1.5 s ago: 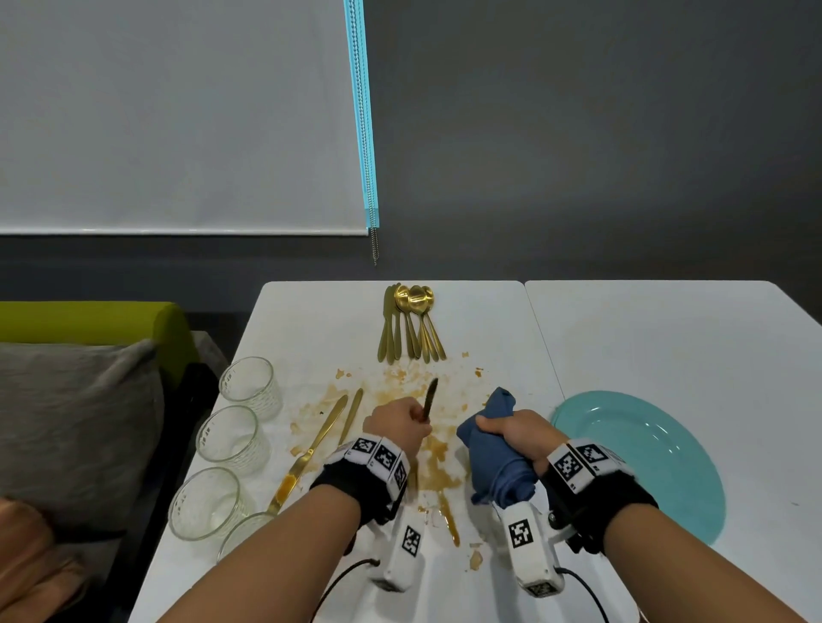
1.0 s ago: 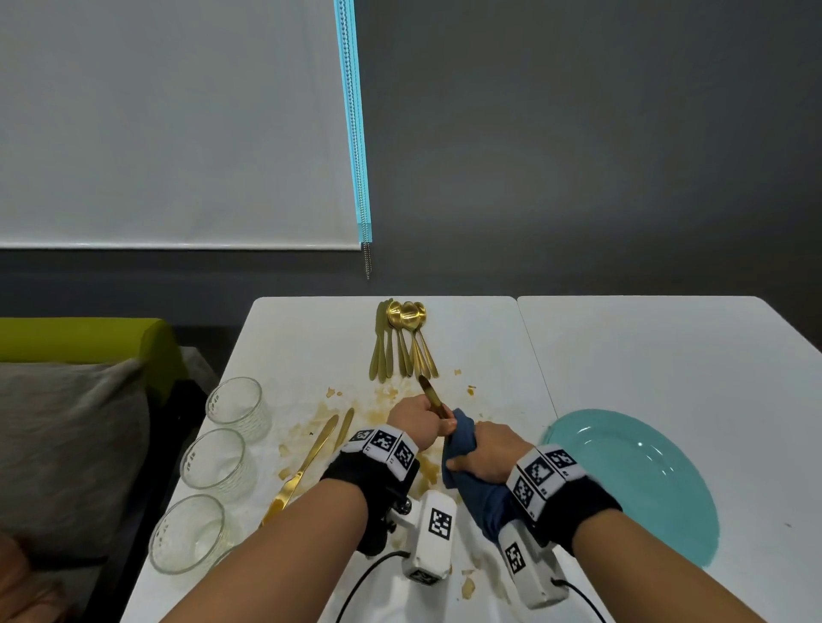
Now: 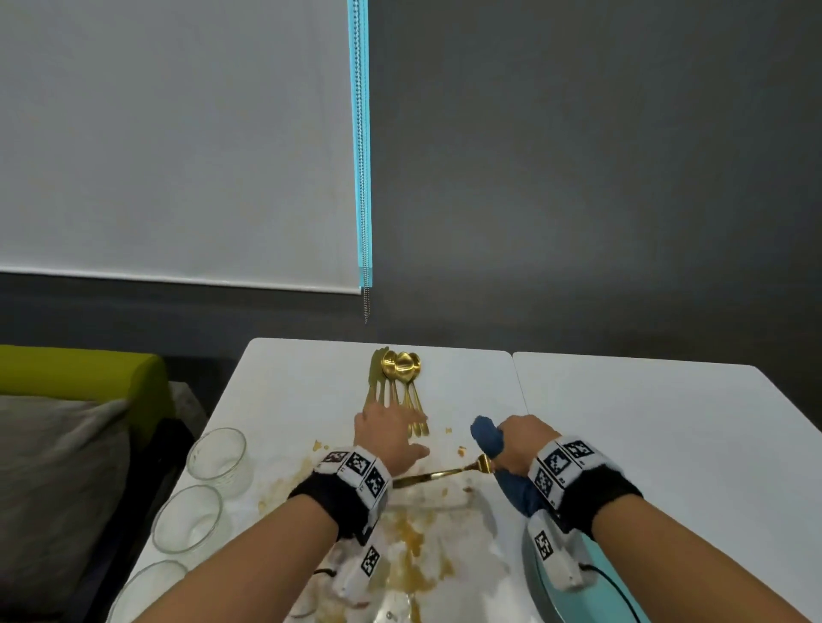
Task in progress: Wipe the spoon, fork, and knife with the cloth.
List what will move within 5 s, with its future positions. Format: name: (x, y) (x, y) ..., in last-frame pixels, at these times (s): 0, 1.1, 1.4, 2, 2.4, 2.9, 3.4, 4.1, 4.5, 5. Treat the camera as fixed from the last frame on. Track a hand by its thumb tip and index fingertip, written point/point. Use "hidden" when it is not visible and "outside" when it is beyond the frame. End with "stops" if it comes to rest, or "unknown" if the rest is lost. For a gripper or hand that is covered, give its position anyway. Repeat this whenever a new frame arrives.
blue cloth: (503, 468) (474, 482) (458, 498) (443, 493) (478, 474) (491, 485) (489, 513) (453, 526) (487, 537) (536, 480)
gold fork: (439, 474) (456, 419) (428, 415) (417, 416) (381, 388) (384, 390) hidden hidden hidden hidden
gold fork: hidden hidden hidden hidden hidden hidden (343, 474) (439, 436) (446, 442) (475, 432)
left hand: (429, 441)/(423, 403) (445, 433)/(447, 429) (425, 412)/(419, 412) (397, 409)/(394, 403) (380, 390)/(374, 402) (384, 407)/(368, 401) (330, 495)/(320, 493) (438, 445)/(427, 441) (436, 422)/(425, 433) (443, 420)/(445, 412)
right hand: (499, 456)/(507, 454) (449, 445)/(460, 450) (433, 452)/(446, 461) (424, 455)/(433, 462) (461, 446)/(475, 458) (473, 451)/(486, 464) (464, 486)/(482, 490) (427, 488)/(443, 498) (463, 487)/(485, 493) (518, 457)/(531, 462)

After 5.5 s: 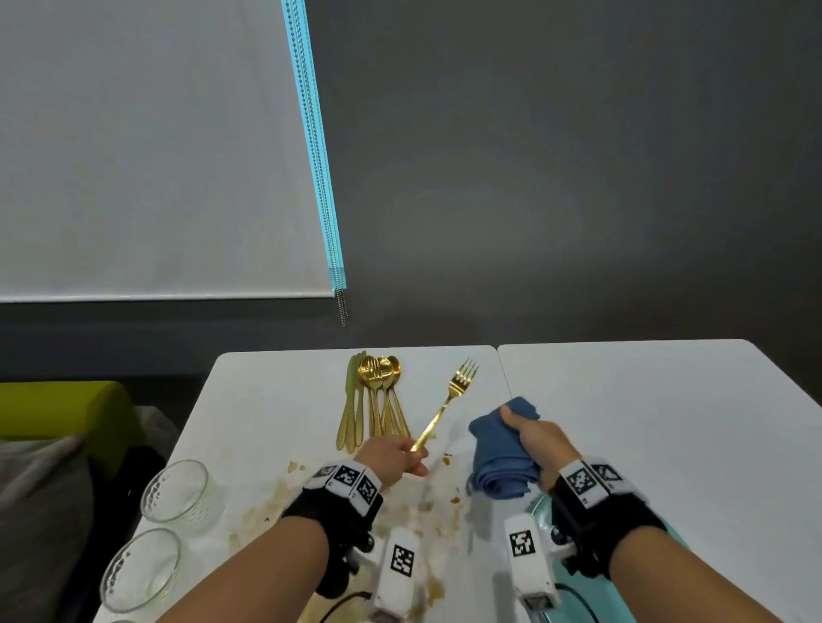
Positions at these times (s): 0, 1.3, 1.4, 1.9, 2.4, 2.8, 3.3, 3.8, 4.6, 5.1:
blue cloth: (501, 452) (459, 488) (462, 479) (492, 474) (457, 492) (467, 521) (475, 545) (473, 551) (480, 552) (517, 526)
gold fork: (442, 410) (423, 415) (405, 406) (383, 382) hidden hidden hidden hidden hidden hidden
gold knife: hidden hidden hidden hidden hidden (278, 529) (310, 515) (336, 507) (454, 527) (453, 533)
left hand: (421, 452)/(423, 453) (424, 405)/(419, 415) (403, 387)/(401, 396) (378, 399)/(378, 397) (313, 541)/(292, 525) (284, 562)/(281, 540) (312, 558)/(314, 482) (330, 538)/(325, 533) (434, 452)/(429, 455) (406, 457)/(399, 400)
right hand: (498, 408)/(505, 431) (437, 450)/(452, 449) (441, 449)/(460, 448) (473, 442)/(487, 455) (428, 462)/(453, 461) (438, 490)/(464, 486) (442, 510)/(468, 508) (444, 508)/(461, 512) (441, 515)/(456, 514) (489, 521)/(507, 507)

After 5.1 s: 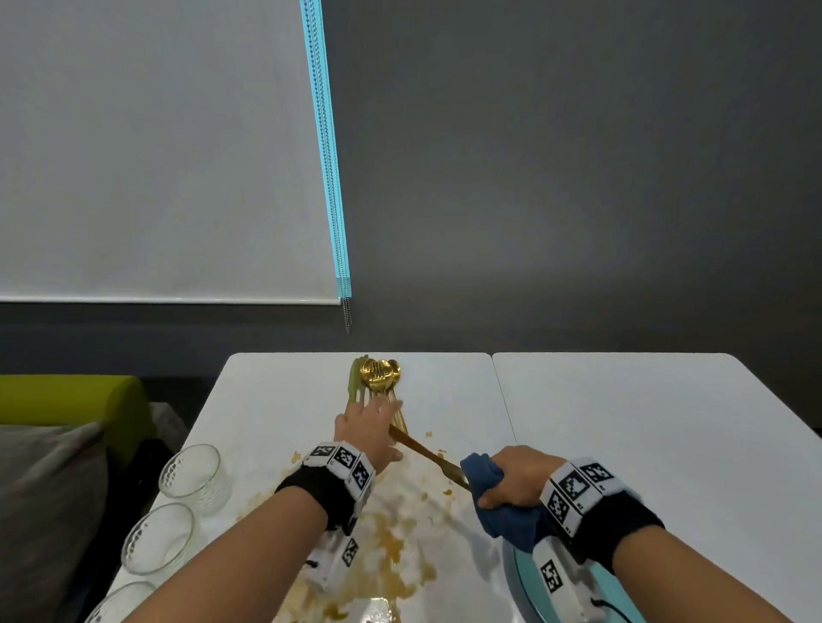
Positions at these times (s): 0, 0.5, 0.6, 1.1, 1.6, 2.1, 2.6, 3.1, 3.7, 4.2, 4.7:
blue cloth: (502, 507) (522, 425) (517, 419) (440, 426) (455, 430) (447, 456) (410, 412) (412, 445) (416, 459) (431, 445) (438, 453)
gold knife: (434, 459) (425, 421) (404, 376) (454, 384) (473, 384) (445, 396) (391, 381) (378, 385) (372, 382) (350, 398) (351, 397)
left hand: (403, 445)/(398, 394) (365, 425)/(365, 434) (362, 416)/(364, 423) (414, 443)/(429, 439) (424, 453)/(430, 450) (417, 395)/(414, 400) (396, 383)/(391, 399) (384, 385)/(381, 397) (357, 384)/(359, 372) (349, 403)/(340, 411) (353, 398)/(340, 406)
right hand: (476, 501)/(494, 492) (499, 408)/(515, 405) (494, 389)/(510, 400) (430, 391)/(435, 410) (449, 392)/(458, 410) (443, 419)/(449, 432) (406, 427)/(410, 425) (396, 429)/(409, 431) (388, 436)/(404, 441) (409, 417)/(423, 426) (416, 425)/(431, 434)

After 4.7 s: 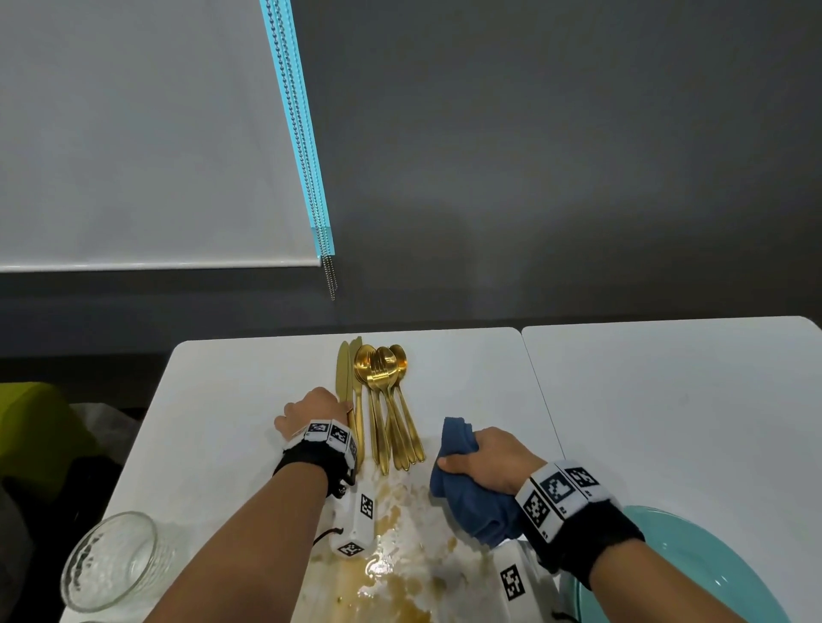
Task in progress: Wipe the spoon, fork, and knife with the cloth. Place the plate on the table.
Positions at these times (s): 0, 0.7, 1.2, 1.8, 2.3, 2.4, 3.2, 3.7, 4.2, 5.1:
blue cloth: (471, 492) (527, 508) (598, 599) outside outside outside outside outside outside (251, 419)
left hand: (347, 401)/(330, 411) (402, 437)/(393, 429) (567, 544)/(551, 570) outside outside outside outside outside outside/(478, 621) (219, 431)/(197, 416)
right hand: (439, 455)/(457, 458) (495, 467)/(503, 466) (564, 538)/(559, 555) outside outside outside outside outside (515, 603)/(545, 614) (278, 383)/(274, 342)

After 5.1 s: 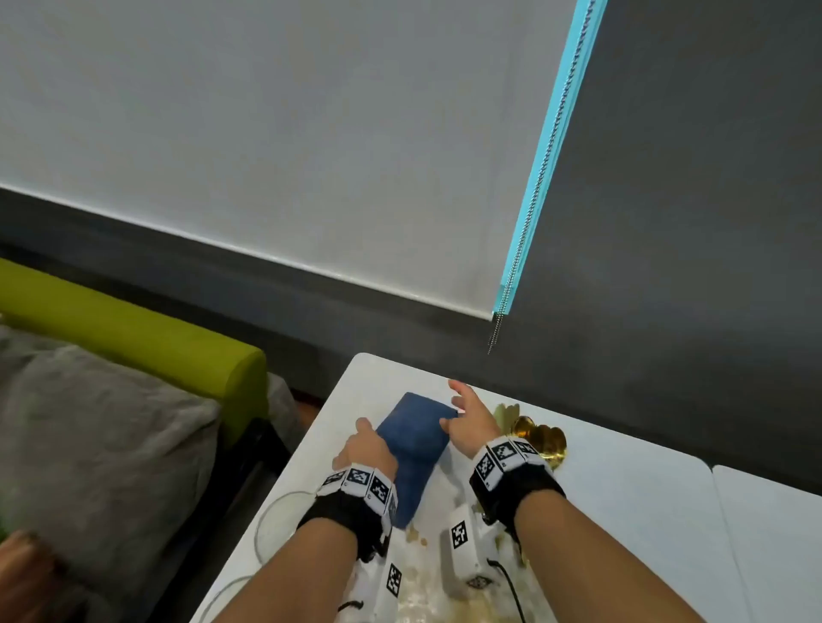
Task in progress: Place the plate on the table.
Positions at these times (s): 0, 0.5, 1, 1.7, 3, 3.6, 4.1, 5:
blue cloth: (411, 450) (395, 433) (378, 425) (382, 433) stops
left hand: (384, 449)/(368, 427) (411, 469)/(416, 427) (413, 451)/(406, 412) outside outside outside outside outside
right hand: (444, 425)/(448, 384) (460, 441)/(469, 399) (513, 457)/(518, 418) outside outside outside outside unknown

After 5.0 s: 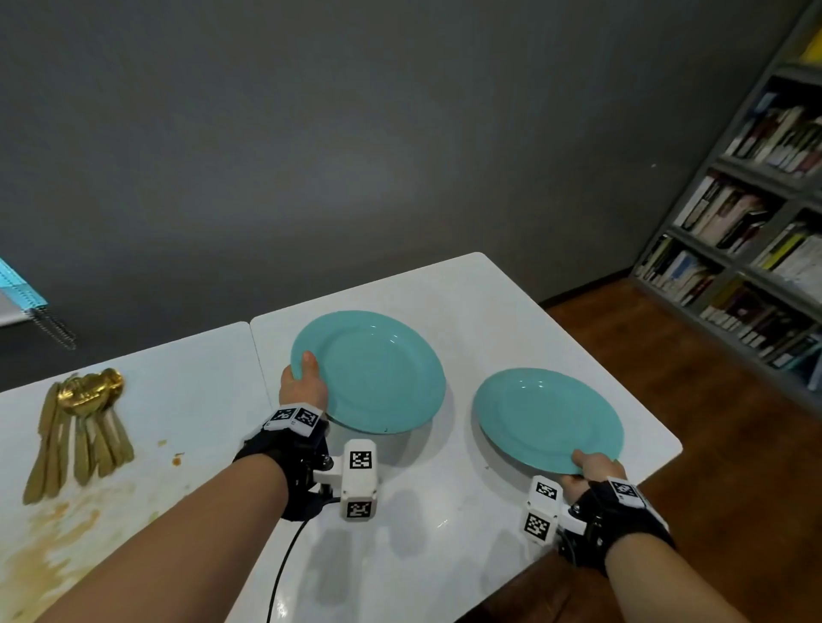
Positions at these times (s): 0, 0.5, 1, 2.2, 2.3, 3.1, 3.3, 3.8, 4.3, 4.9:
teal plate: (369, 371) (384, 372) (398, 380) (360, 465) (373, 466) (402, 510) (402, 512) (402, 511) (392, 508) (392, 508)
teal plate: hidden hidden hidden (263, 492) (252, 484) (204, 476) (212, 478) (227, 477) (255, 453) (329, 374)
left hand: (303, 351)/(301, 363) (325, 345)/(324, 356) (339, 349)/(333, 359) (187, 452)/(213, 459) (165, 462)/(185, 464) (90, 469)/(103, 471) (99, 470)/(114, 472) (114, 465)/(131, 467) (135, 431)/(162, 434) (232, 349)/(253, 363)
right hand: (569, 459)/(581, 449) (576, 459)/(614, 459) (572, 431)/(608, 448) (403, 516)/(407, 498) (414, 520)/(418, 504) (430, 568)/(435, 568) (421, 570)/(437, 574) (423, 554)/(442, 549) (376, 448)/(389, 432) (407, 371)/(405, 375)

